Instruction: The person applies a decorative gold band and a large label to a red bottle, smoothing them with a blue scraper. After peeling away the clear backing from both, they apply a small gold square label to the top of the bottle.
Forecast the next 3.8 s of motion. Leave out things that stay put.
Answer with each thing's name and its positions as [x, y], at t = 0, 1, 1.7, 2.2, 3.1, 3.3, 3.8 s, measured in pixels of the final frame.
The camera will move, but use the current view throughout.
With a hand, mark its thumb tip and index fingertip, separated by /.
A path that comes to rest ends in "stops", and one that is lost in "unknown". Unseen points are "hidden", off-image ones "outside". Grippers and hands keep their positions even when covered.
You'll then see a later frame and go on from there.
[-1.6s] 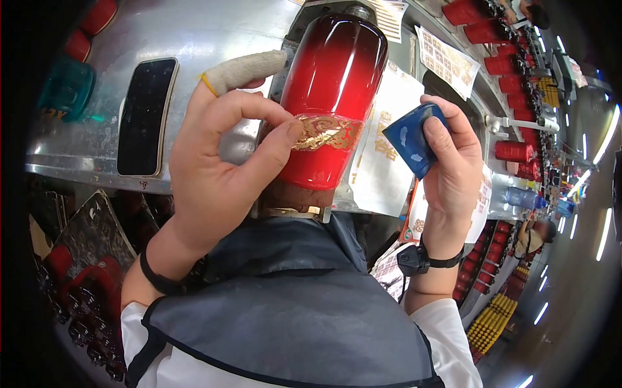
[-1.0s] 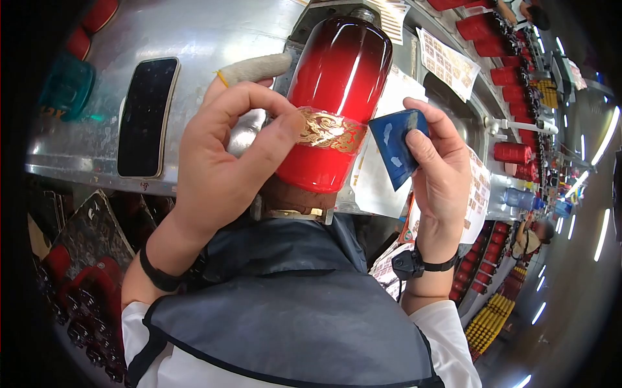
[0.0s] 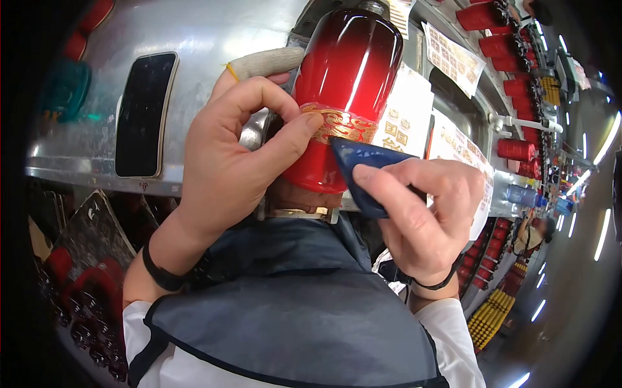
blue plastic scraper: [371, 170] [414, 163] [413, 151] [393, 173] [365, 154] [355, 158] [359, 151]
left hand: [302, 124]/[294, 123] [298, 118]/[294, 85] [304, 108]/[301, 63] [316, 132]/[300, 62] [329, 197]/[299, 52] [323, 196]/[301, 57] [321, 195]/[301, 58]
right hand: [380, 202]/[362, 173] [405, 171]/[431, 135] [417, 155]/[428, 125] [384, 183]/[399, 156] [376, 203]/[365, 158] [371, 201]/[359, 158] [374, 198]/[366, 156]

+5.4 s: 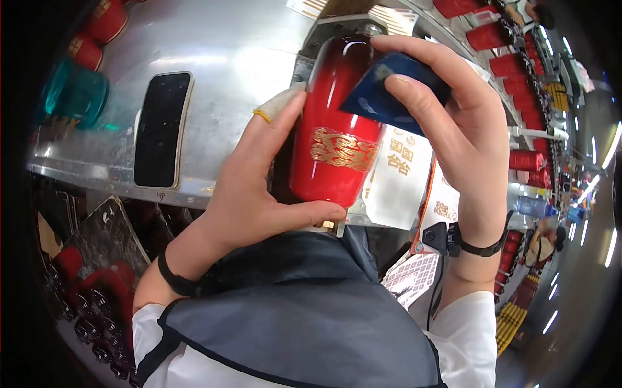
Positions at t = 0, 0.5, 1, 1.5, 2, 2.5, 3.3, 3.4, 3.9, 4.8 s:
gold patterned band decal: [344, 149] [343, 150] [355, 157] [359, 170] stops
blue plastic scraper: [395, 93] [360, 93] [415, 95] [427, 150] [419, 155] [416, 161] [411, 164] stops
left hand: [331, 212]/[305, 90] [299, 158]/[295, 127] [325, 169]/[319, 162] [344, 202]/[350, 200] [351, 204]/[356, 202] stops
right hand: [393, 84]/[383, 44] [346, 77]/[330, 55] [415, 73]/[392, 42] [426, 148]/[428, 105] [413, 158]/[422, 122] [406, 165]/[417, 132] [403, 168]/[412, 136] [405, 167]/[415, 134] [401, 174]/[412, 140] [404, 168]/[415, 136]

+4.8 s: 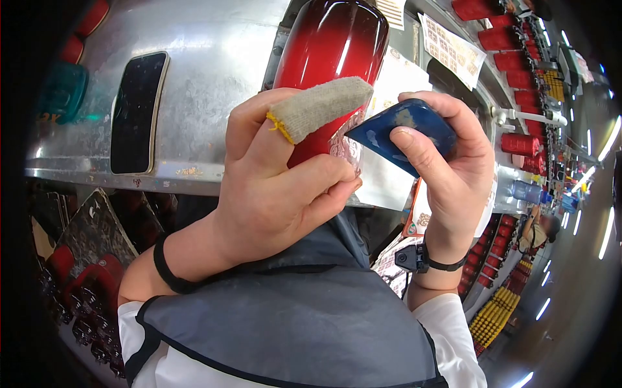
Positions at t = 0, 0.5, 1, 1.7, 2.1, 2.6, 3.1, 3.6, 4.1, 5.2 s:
gold patterned band decal: [345, 145] [344, 145] [347, 144] [347, 143] [345, 143] [345, 148] [345, 143] [345, 129] [320, 118] [319, 116]
blue plastic scraper: [403, 134] [407, 139] [416, 130] [413, 125] [408, 148] [397, 143] [404, 155] [437, 144] [401, 131] [362, 149]
left hand: [330, 179]/[339, 173] [329, 179]/[338, 174] [331, 178]/[338, 174] [330, 179]/[339, 176] [330, 179]/[339, 172] [331, 180]/[337, 173] [324, 180]/[338, 169] [308, 148]/[312, 135] [279, 104]/[276, 92] [293, 109]/[280, 109]
right hand: [394, 137]/[406, 101] [396, 146]/[409, 111] [415, 126]/[427, 92] [419, 113]/[420, 87] [390, 150]/[407, 117] [386, 150]/[404, 122] [389, 160]/[406, 137] [430, 144]/[458, 114] [413, 117]/[414, 86] [369, 183]/[364, 147]

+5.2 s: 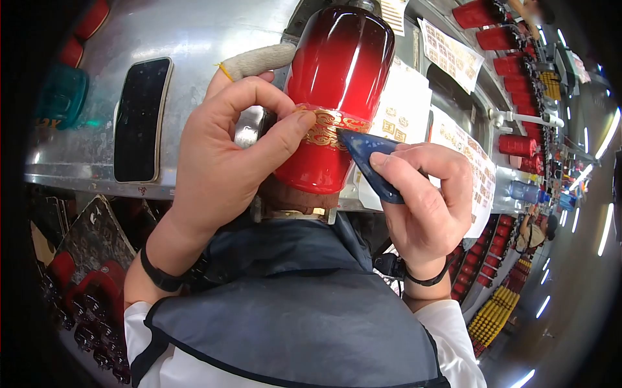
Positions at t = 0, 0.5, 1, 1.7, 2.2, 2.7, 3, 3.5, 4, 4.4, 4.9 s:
gold patterned band decal: [330, 128] [327, 128] [326, 125] [337, 131] [344, 126] [342, 129] [339, 132] [342, 126] [330, 131] [332, 130] [335, 128]
blue plastic scraper: [372, 160] [376, 154] [367, 164] [371, 151] [344, 153] [340, 166] [357, 174] [343, 159] [365, 141] [358, 156] [361, 157]
left hand: [305, 121]/[292, 120] [302, 120]/[293, 97] [302, 135]/[283, 55] [321, 192]/[303, 50] [319, 186]/[307, 58] [318, 181]/[306, 61] [321, 187]/[305, 57] stops
right hand: [378, 192]/[375, 159] [380, 188]/[372, 155] [374, 192]/[367, 162] [372, 196]/[359, 158] [368, 196]/[346, 150] [363, 214]/[338, 173] [374, 209]/[356, 172] [368, 195]/[354, 152] [376, 188]/[365, 150] [379, 191]/[370, 152] [376, 195]/[366, 164]

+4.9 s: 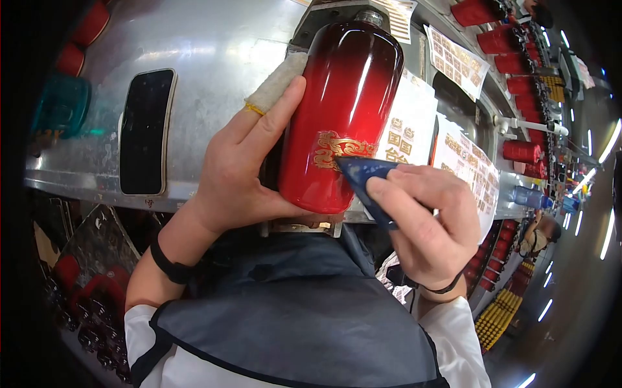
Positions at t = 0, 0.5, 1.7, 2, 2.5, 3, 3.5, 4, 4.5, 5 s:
blue plastic scraper: [367, 180] [343, 189] [426, 154] [350, 207] [357, 218] [374, 203] [388, 82] [347, 68] [327, 70] [350, 84]
right hand: [381, 217]/[372, 190] [374, 220]/[362, 186] [415, 159]/[426, 138] [365, 237]/[352, 212] [366, 243]/[354, 220] [381, 218]/[386, 201] [384, 75]/[377, 29] [318, 63]/[305, 30] [288, 74]/[285, 41] [325, 79]/[311, 51]

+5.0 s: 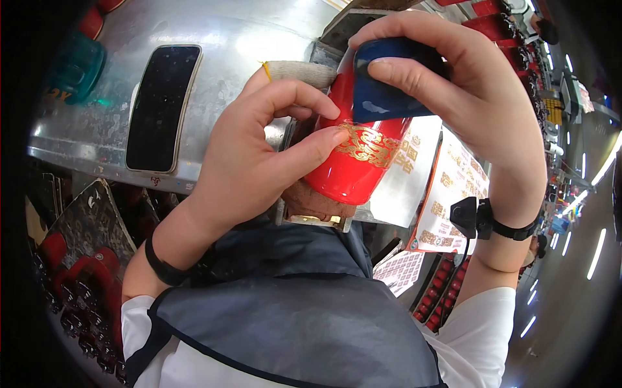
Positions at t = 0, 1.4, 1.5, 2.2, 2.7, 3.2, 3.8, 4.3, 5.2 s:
gold patterned band decal: [368, 145] [368, 169] [368, 169] [369, 168] [371, 164] [371, 165] [372, 163] [371, 164] [379, 155]
blue plastic scraper: [395, 84] [428, 161] [428, 162] [429, 157] [424, 168] [403, 214] [398, 204] [392, 201] [422, 203]
left hand: [323, 138]/[321, 115] [338, 192]/[356, 183] [337, 191]/[355, 182] [335, 189]/[351, 181] [335, 189]/[351, 181] [333, 188]/[350, 180] [335, 188]/[351, 179] [335, 187]/[351, 180] [330, 156]/[340, 145]
right hand: [376, 76]/[362, 49] [410, 174]/[435, 131] [409, 175]/[434, 134] [415, 167]/[434, 124] [417, 175]/[429, 132] [404, 184]/[393, 164] [404, 202]/[390, 170] [396, 199]/[386, 171] [436, 160]/[422, 146]

